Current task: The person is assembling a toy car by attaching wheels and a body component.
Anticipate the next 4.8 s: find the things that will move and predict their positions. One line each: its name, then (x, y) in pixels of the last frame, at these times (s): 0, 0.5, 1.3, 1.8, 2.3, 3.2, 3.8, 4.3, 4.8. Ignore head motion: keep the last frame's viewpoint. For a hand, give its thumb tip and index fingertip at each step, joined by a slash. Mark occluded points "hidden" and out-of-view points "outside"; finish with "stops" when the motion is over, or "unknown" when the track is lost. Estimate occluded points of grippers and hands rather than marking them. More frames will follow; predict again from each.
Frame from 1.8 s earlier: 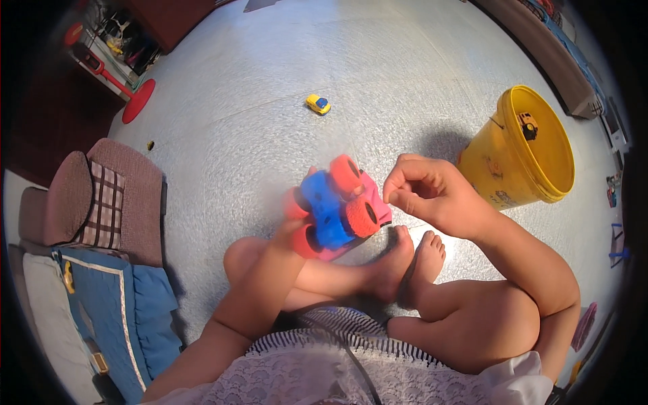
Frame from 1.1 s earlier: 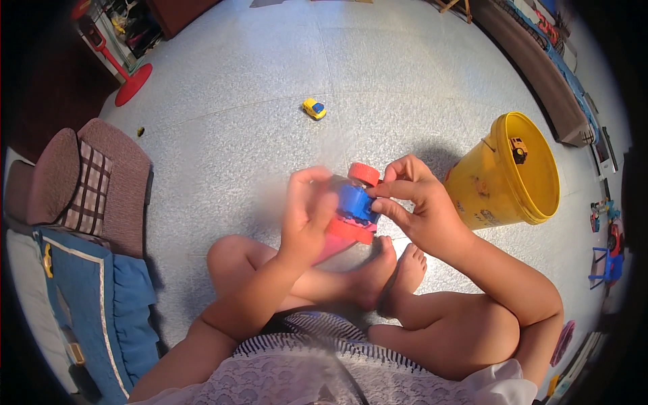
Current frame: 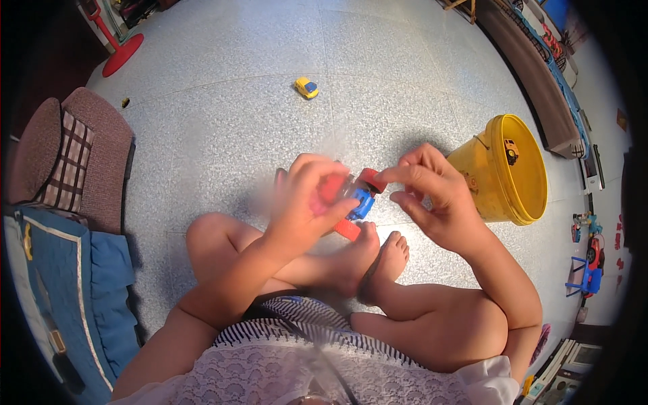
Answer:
red and blue toy truck: (352, 200) (353, 206) (344, 192) (342, 186) (363, 231) (344, 200) (329, 195) (345, 211) (343, 236)
left hand: (354, 206)/(343, 173) (354, 206)/(345, 173) (336, 187)/(325, 161) (337, 184)/(322, 156) (361, 235)/(364, 199) (313, 167)/(341, 167) (325, 188)/(338, 171) (325, 177)/(345, 170) (338, 193)/(354, 197)
right hand: (400, 195)/(386, 179) (396, 202)/(395, 194) (391, 182)/(388, 176) (383, 190)/(384, 189) (393, 182)/(393, 176) (401, 189)/(397, 181) (390, 193)/(396, 195) (396, 192)/(401, 199) (406, 172)/(406, 170)

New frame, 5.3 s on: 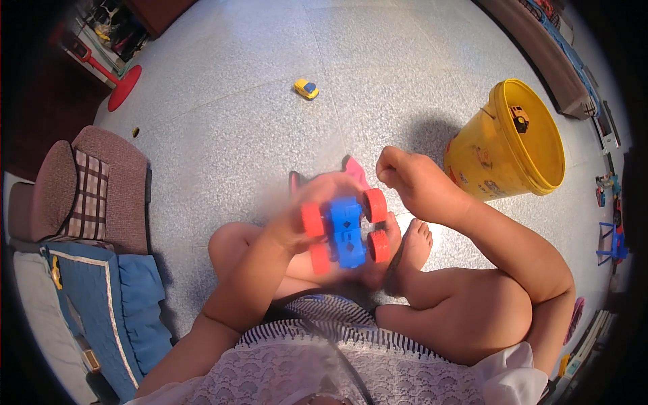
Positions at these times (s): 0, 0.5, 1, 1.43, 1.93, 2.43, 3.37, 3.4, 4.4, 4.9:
red and blue toy truck: (345, 232) (357, 240) (349, 225) (354, 216) (359, 215) (355, 213) (351, 214) (351, 213) (356, 210) (354, 215)
left hand: (342, 200)/(361, 193) (361, 211)/(376, 204) (350, 189)/(355, 186) (348, 181)/(354, 179) (364, 187)/(372, 181) (345, 180)/(348, 175) (350, 190)/(354, 181) (349, 190)/(353, 180) (357, 184)/(354, 182) (348, 178)/(348, 179)
right hand: (386, 173)/(387, 171) (381, 171)/(383, 164) (390, 160)/(390, 153) (376, 190)/(370, 180) (367, 186)/(367, 183) (390, 164)/(388, 161) (394, 190)/(384, 185) (394, 189)/(386, 183) (384, 183)/(393, 173) (392, 164)/(392, 161)

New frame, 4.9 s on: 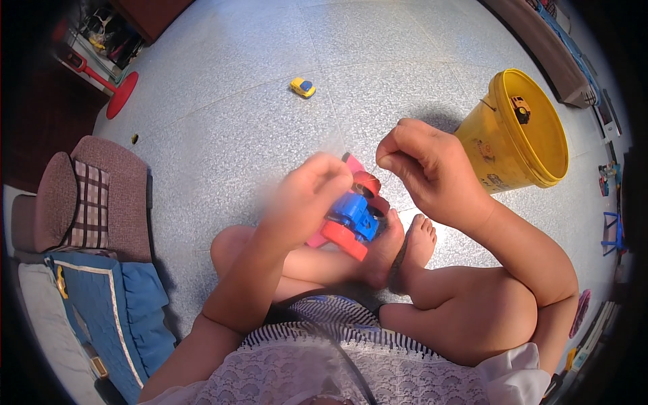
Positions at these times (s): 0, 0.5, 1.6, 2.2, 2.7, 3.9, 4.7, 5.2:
red and blue toy truck: (353, 216) (364, 208) (379, 183) (359, 225) (359, 215) (356, 213) (357, 220) (362, 215)
left hand: (346, 178)/(346, 179) (356, 190)/(354, 185) (353, 174)/(353, 150) (358, 184)/(367, 191) (355, 169)/(362, 174) (334, 156)/(350, 160) (344, 164)/(358, 170) (361, 176)/(361, 185)
right hand: (390, 162)/(390, 159) (386, 165)/(389, 164) (407, 144)/(406, 143) (397, 154)/(392, 156) (378, 178)/(377, 174) (382, 160)/(385, 165) (377, 180)/(375, 182) (380, 193)/(382, 185)

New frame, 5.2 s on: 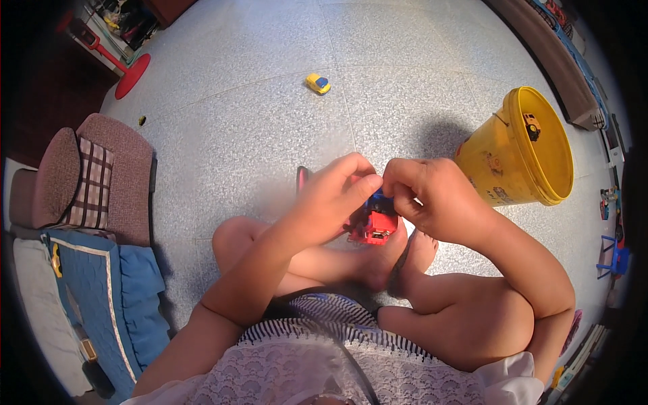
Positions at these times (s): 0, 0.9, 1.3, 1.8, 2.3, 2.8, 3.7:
red and blue toy truck: (373, 217) (375, 172) (375, 149) (377, 147) (374, 155) (379, 204) (378, 194)
left hand: (375, 178)/(373, 187) (365, 196)/(360, 171) (351, 165)/(347, 152) (324, 153)/(352, 153) (359, 176)/(348, 150) (379, 208)/(374, 181) (369, 179)/(372, 160)
right hand: (392, 197)/(394, 189) (393, 190)/(392, 185) (387, 205)/(386, 197) (389, 209)/(380, 189) (400, 197)/(379, 168) (389, 206)/(368, 173) (388, 208)/(377, 170)

